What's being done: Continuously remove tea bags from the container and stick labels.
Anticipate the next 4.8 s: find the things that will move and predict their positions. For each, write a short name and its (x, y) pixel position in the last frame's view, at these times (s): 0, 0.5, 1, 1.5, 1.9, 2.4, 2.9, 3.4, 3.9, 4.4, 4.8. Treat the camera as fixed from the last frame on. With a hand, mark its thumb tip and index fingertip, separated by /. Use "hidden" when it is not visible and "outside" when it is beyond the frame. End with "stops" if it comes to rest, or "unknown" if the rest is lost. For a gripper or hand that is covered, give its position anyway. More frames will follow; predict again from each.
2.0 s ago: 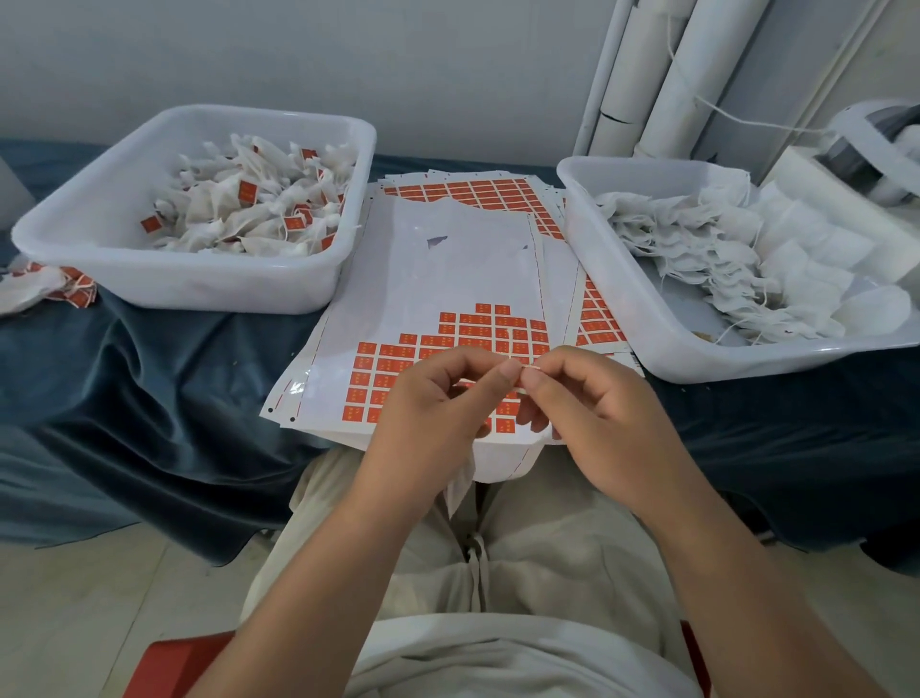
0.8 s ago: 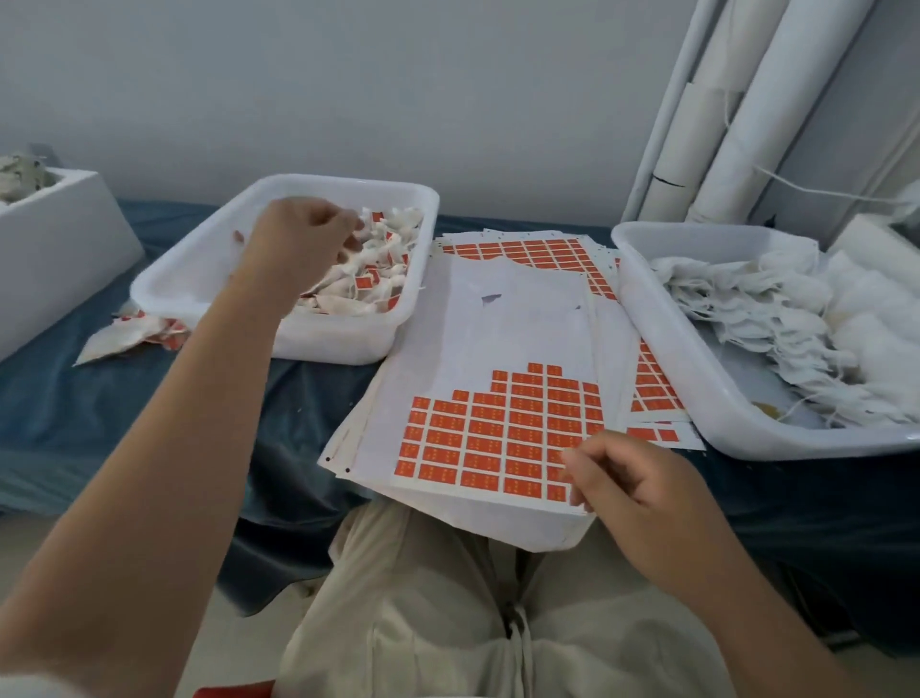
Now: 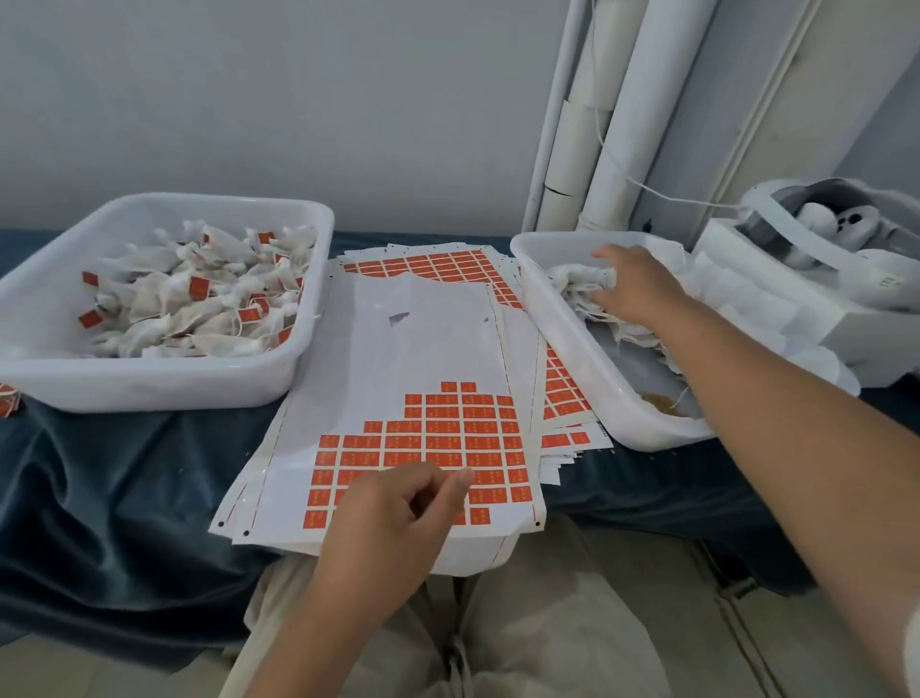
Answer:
white tea bag: hidden (563, 268) (555, 323) (464, 471) (457, 492) (473, 503) (489, 515) (465, 535) (449, 511) (499, 542) (453, 573)
left hand: (468, 477)/(450, 517) (448, 470)/(436, 510) (452, 450)/(460, 429) (482, 464)/(506, 437) (446, 445)/(488, 467) (482, 478)/(502, 502) (502, 516)/(500, 549) (486, 486)/(504, 492) (468, 466)/(483, 475) (487, 526)/(491, 562) (482, 497)/(518, 546)
right hand: (591, 297)/(595, 257) (585, 252)/(587, 263) (571, 267)/(560, 279) (494, 433)/(472, 446) (494, 475)/(482, 483) (571, 439)/(574, 446) (569, 419)/(566, 432) (490, 470)/(482, 486) (478, 517)/(469, 521) (498, 522)/(507, 518) (505, 492)/(490, 501)

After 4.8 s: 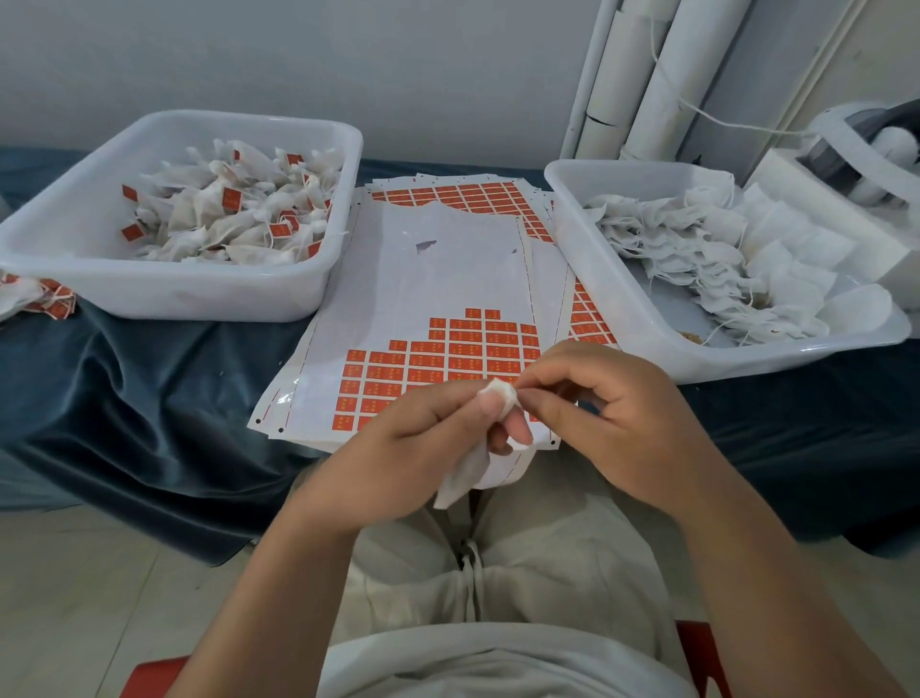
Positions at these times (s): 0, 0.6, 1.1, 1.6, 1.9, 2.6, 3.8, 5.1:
white tea bag: (469, 458) (457, 453) (452, 453) (464, 439) (483, 433) (449, 382) (646, 508) (555, 472)
left hand: (501, 389)/(532, 436) (493, 381)/(509, 436) (494, 378)/(496, 426) (483, 360)/(497, 421) (508, 364)/(519, 399) (502, 362)/(508, 351) (505, 449)/(489, 405) (497, 402)/(505, 396)
right hand: (523, 392)/(508, 399) (524, 394)/(510, 418) (509, 393)/(503, 406) (511, 373)/(501, 405) (540, 356)/(542, 382) (554, 344)/(541, 367) (538, 425)/(554, 458) (506, 402)/(495, 392)

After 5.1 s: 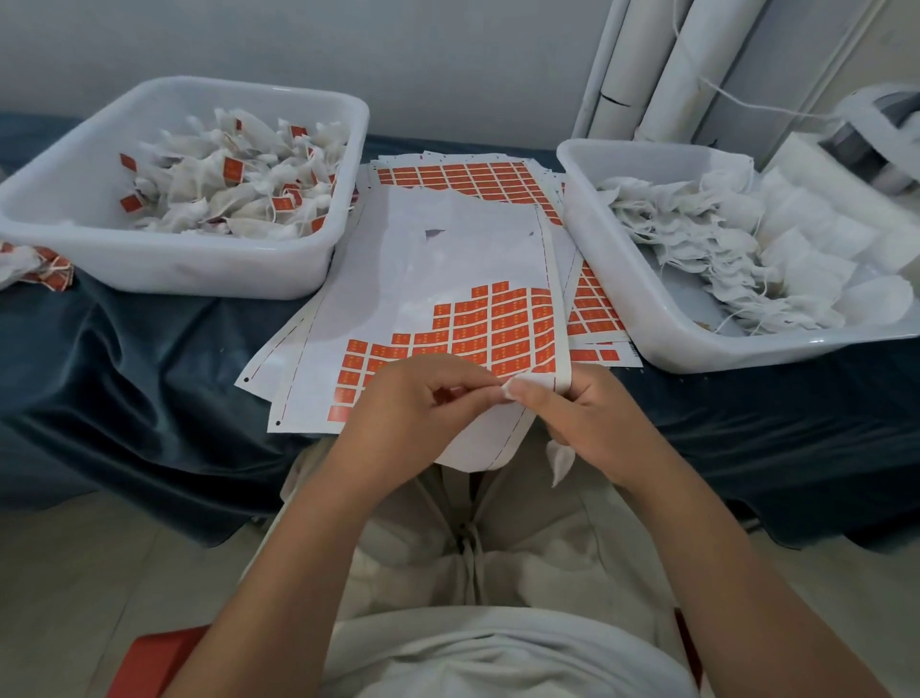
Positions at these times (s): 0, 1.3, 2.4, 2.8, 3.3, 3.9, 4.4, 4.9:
white tea bag: (559, 458) (485, 458) (510, 465) (510, 462) (504, 452) (468, 460) (458, 463) (466, 445)
small orange label: (503, 389) (478, 349) (498, 365) (530, 379) (534, 385) (524, 376) (531, 392) (504, 361)
left hand: (503, 386)/(512, 379) (469, 337)/(489, 340) (507, 368)/(532, 371) (509, 358)/(536, 358) (509, 358)/(531, 355) (517, 353)/(524, 382) (529, 364)/(537, 386) (501, 347)/(511, 384)
right hand: (512, 386)/(501, 376) (511, 371)/(469, 383) (507, 374)/(480, 331) (527, 349)/(502, 361) (534, 348)/(509, 371) (540, 347)/(528, 382) (538, 354)/(529, 376) (502, 363)/(497, 382)

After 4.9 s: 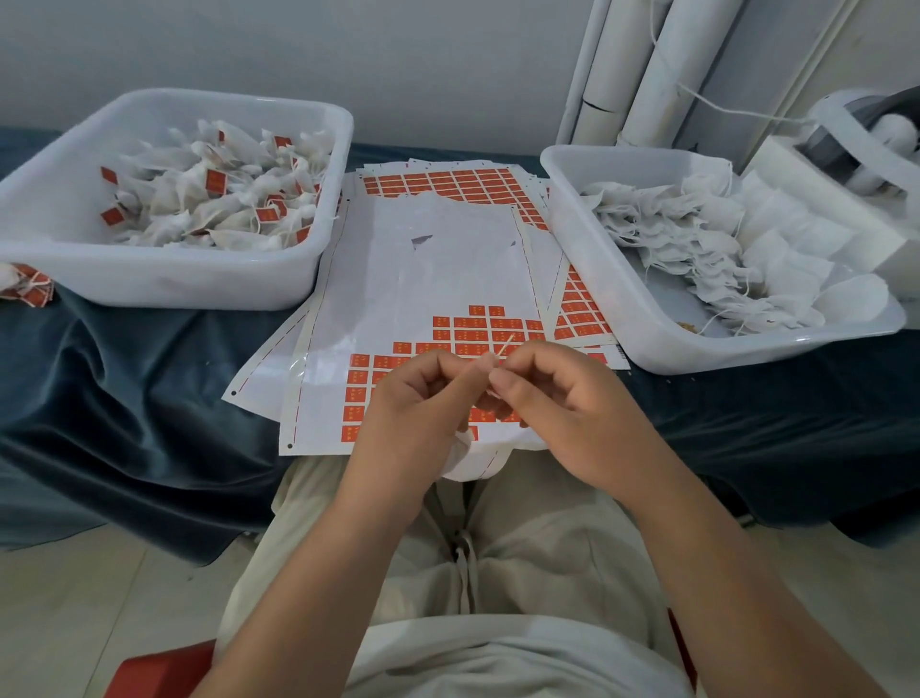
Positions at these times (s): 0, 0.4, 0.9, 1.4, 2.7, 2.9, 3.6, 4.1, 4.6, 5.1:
white tea bag: (456, 453) (458, 453) (289, 220) hidden hidden hidden hidden hidden hidden hidden
white tea bag: hidden hidden hidden hidden (611, 186) (553, 264) (477, 385) (457, 385) (478, 470) (476, 428)
small orange label: (492, 368) (497, 372) (271, 109) hidden hidden hidden hidden hidden hidden hidden
left hand: (488, 354)/(499, 392) (488, 363)/(500, 373) (260, 109)/(282, 122) (236, 114)/(270, 134) (480, 353)/(500, 386) (488, 343)/(480, 300) (461, 339)/(499, 344) (487, 365)/(514, 377) (523, 429)/(508, 467) (504, 390)/(524, 397)
right hand: (489, 371)/(485, 390) (500, 378)/(496, 404) (489, 372)/(480, 411) (513, 363)/(506, 408) (629, 151)/(618, 139) (574, 233)/(572, 181) (510, 365)/(502, 378) (588, 321)/(612, 345) (587, 321)/(568, 356) (539, 337)/(516, 359)

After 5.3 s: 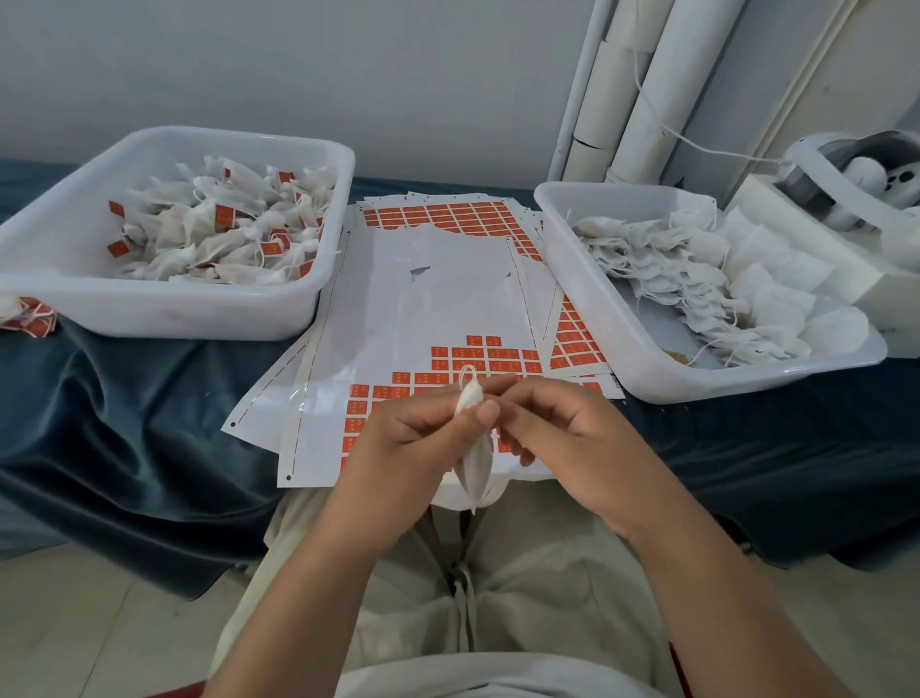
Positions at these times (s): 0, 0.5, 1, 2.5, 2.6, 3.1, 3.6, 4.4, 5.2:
white tea bag: (473, 443) (476, 410) (485, 481) (439, 469) (440, 468) (432, 475) (433, 467) (414, 457) (425, 464)
left hand: (487, 401)/(516, 410) (489, 414)/(475, 461) (510, 457)/(492, 500) (473, 403)/(467, 449) (472, 401)/(469, 447) (483, 408)/(475, 450) (467, 400)/(478, 452) (460, 386)/(461, 437) (469, 397)/(473, 452)
right hand: (490, 399)/(480, 418) (496, 432)/(500, 434) (499, 419)/(501, 427) (497, 420)/(485, 426) (499, 420)/(492, 425) (508, 419)/(482, 432) (494, 431)/(505, 455) (487, 405)/(468, 422) (493, 410)/(475, 431)

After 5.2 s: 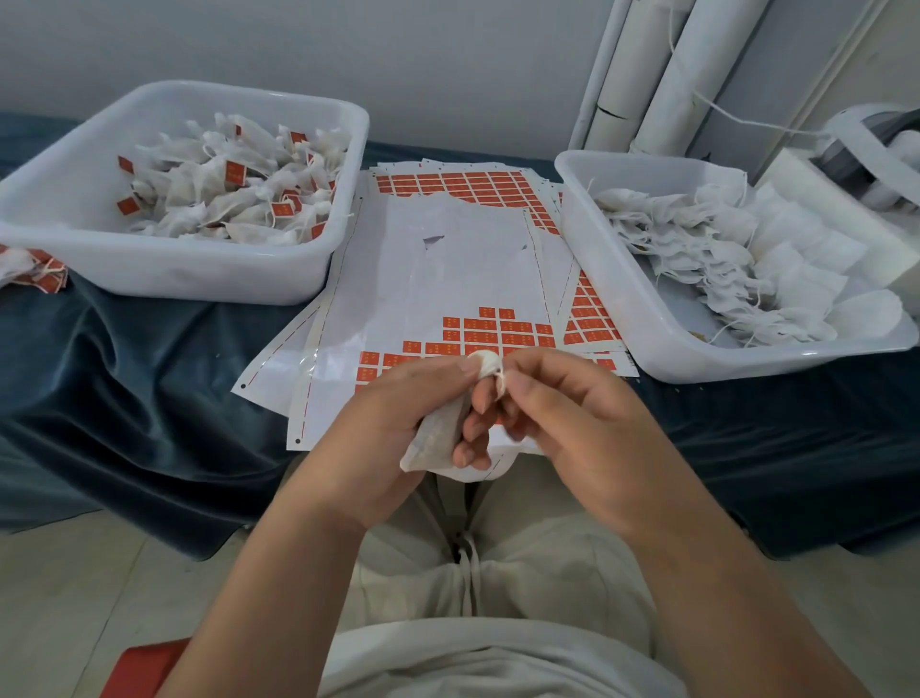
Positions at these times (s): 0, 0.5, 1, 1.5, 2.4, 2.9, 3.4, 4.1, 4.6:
white tea bag: (437, 429) (442, 425) (439, 423) (441, 380) (430, 432) (436, 436) (441, 436) (428, 422) (417, 419)
left hand: (484, 363)/(487, 418) (480, 353)/(484, 409) (472, 351)/(481, 412) (450, 325)/(472, 379) (478, 355)/(487, 404) (484, 362)/(493, 415) (491, 366)/(501, 421) (468, 350)/(478, 404) (456, 347)/(464, 399)
right hand: (508, 378)/(489, 398) (515, 385)/(511, 395) (504, 385)/(481, 394) (529, 395)/(517, 412) (514, 369)/(501, 399) (515, 371)/(504, 366) (501, 386)/(508, 392) (513, 381)/(511, 404) (489, 387)/(477, 373)

